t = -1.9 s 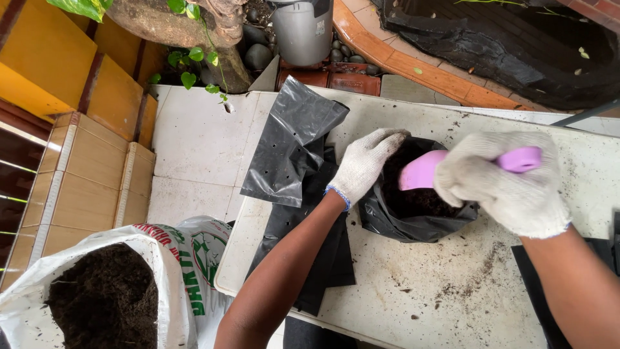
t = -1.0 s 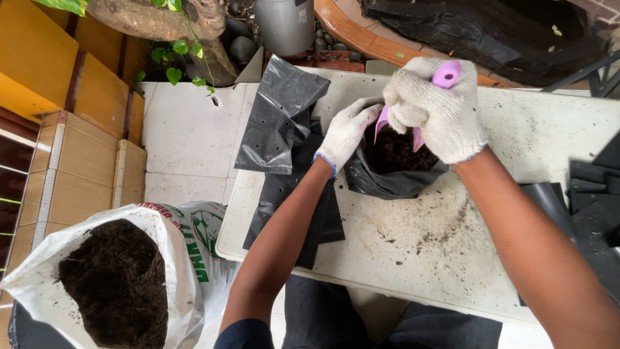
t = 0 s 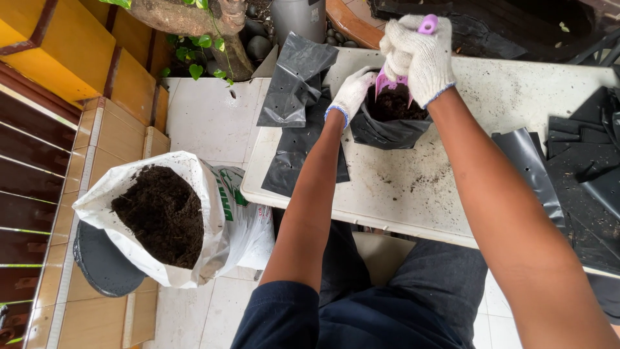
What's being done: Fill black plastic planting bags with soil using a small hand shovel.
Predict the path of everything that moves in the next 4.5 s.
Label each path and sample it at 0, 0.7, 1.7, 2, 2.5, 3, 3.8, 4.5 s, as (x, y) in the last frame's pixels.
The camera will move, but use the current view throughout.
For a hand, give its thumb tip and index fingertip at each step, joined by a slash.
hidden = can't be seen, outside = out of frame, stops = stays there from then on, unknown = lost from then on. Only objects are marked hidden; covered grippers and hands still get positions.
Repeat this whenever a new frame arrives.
pink plastic hand shovel: (399, 72) (400, 76) (423, 96) (415, 119) (402, 136) (381, 146) (389, 156) (398, 154)
black planting bag with soil: (390, 116) (387, 116) (403, 131) (398, 149) (389, 162) (381, 163) stops
left hand: (375, 77)/(386, 73) (369, 82)/(379, 83) (378, 91)/(385, 86) (383, 105)/(386, 96) (370, 116)/(378, 110) (370, 119)/(384, 109) (374, 116)/(377, 108) (368, 115)/(371, 108)
right hand: (385, 23)/(396, 53) (388, 45)/(389, 68) (430, 60)/(435, 84) (415, 96)/(408, 105) (420, 114)/(401, 126) (389, 132)/(416, 169) (386, 149)/(381, 168) (384, 147)/(380, 165)

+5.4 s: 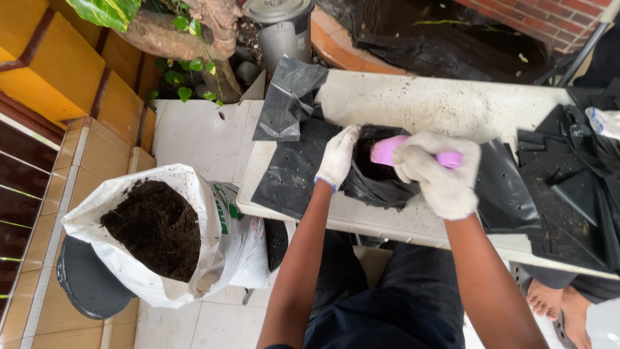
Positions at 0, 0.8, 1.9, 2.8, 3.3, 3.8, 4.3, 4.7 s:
pink plastic hand shovel: (404, 152) (392, 156) (392, 156) (387, 156) (388, 156) (394, 158) (392, 152) (395, 145)
left hand: (358, 127)/(360, 122) (364, 124)/(365, 120) (364, 126)/(364, 120) (364, 124)/(364, 120) (363, 125)/(364, 120) (370, 126)/(370, 118) (373, 128)/(372, 121) (373, 131)/(374, 122)
right hand: (401, 146)/(396, 162) (386, 149)/(379, 159) (378, 160)/(375, 170) (368, 159)/(367, 176) (381, 159)/(375, 168) (370, 167)/(368, 176) (370, 159)/(372, 171) (378, 142)/(374, 159)

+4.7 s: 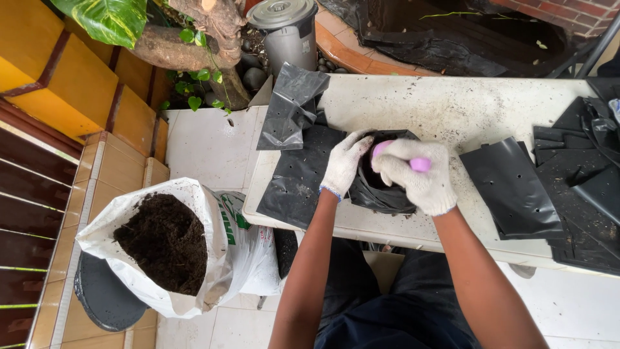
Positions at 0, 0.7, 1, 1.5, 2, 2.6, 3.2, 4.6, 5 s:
pink plastic hand shovel: (393, 155) (393, 158) (395, 174) (396, 172) (395, 173) (394, 173) (393, 175) (410, 124) (405, 118)
black planting bag with soil: (384, 174) (384, 171) (388, 165) (388, 167) (393, 164) stops
right hand: (375, 152)/(373, 169) (376, 157)/(377, 176) (375, 176)/(373, 190) (371, 181)/(373, 188) (362, 184)/(364, 195) (363, 187)/(365, 197) (366, 182)/(365, 194) (388, 102)/(388, 115) (377, 101)/(380, 108)

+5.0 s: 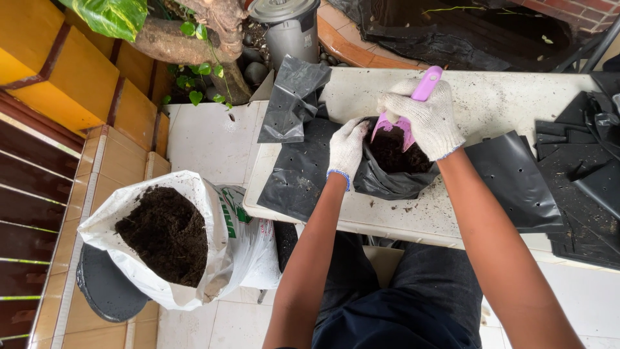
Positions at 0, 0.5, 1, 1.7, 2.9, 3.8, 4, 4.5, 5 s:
pink plastic hand shovel: (407, 111) (408, 108) (407, 131) (407, 130) (410, 134) (435, 128) (439, 124) (444, 123) (445, 118)
right hand: (378, 94)/(382, 101) (378, 107)/(378, 111) (381, 123)/(379, 126) (384, 121)/(381, 125) (400, 131)/(391, 124) (461, 93)/(463, 128) (476, 86)/(469, 128) (508, 67)/(492, 117) (519, 56)/(499, 100)

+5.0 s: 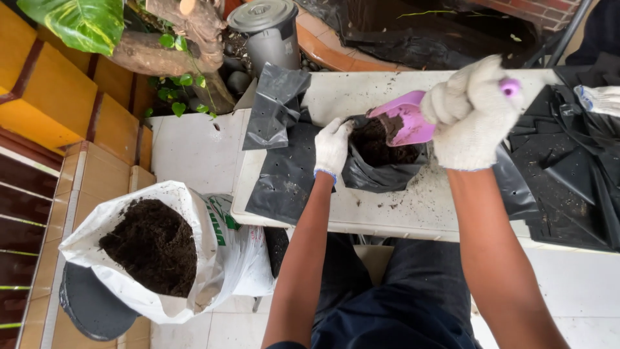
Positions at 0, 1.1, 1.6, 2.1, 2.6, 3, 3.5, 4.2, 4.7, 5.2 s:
pink plastic hand shovel: (415, 116) (401, 135) (392, 138) (388, 139) (386, 138) (388, 141) (400, 133) (399, 104) (412, 91) (416, 95)
black planting bag with soil: (382, 156) (378, 161) (374, 160) (372, 158) (371, 156) (373, 159) (377, 155) (375, 147) (372, 138) (372, 140)
left hand: (349, 123)/(356, 123) (352, 124)/(354, 119) (350, 122)/(350, 116) (351, 123)/(352, 118) (349, 124)/(351, 118) (351, 123)/(352, 115) (368, 117)/(373, 109) (363, 104)/(372, 97) (353, 103)/(360, 93) (353, 100)/(358, 91)
right hand: (476, 55)/(461, 97) (451, 81)/(430, 112) (435, 94)/(422, 119) (413, 103)/(413, 135) (408, 118)/(416, 159) (408, 114)/(417, 148) (429, 103)/(433, 137) (387, 76)/(377, 85) (410, 55)/(411, 58) (420, 54)/(425, 56)

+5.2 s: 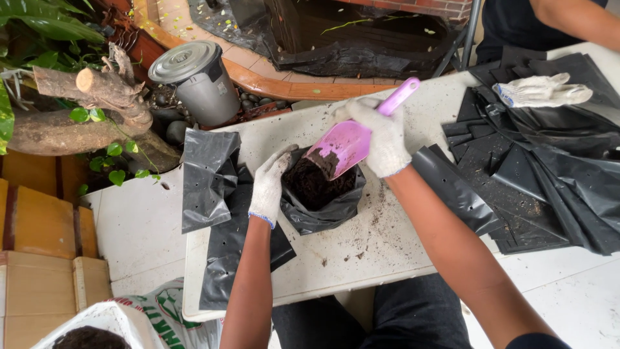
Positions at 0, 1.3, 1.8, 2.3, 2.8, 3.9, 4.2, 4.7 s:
pink plastic hand shovel: (352, 142) (347, 156) (342, 155) (344, 154) (344, 155) (354, 154) stops
right hand: (344, 102)/(349, 101) (341, 119)/(351, 119) (341, 121)/(350, 118) (343, 121)/(353, 123) (341, 121)/(353, 121) (356, 118)/(361, 123) (358, 118)/(357, 123) (368, 115)/(367, 122)

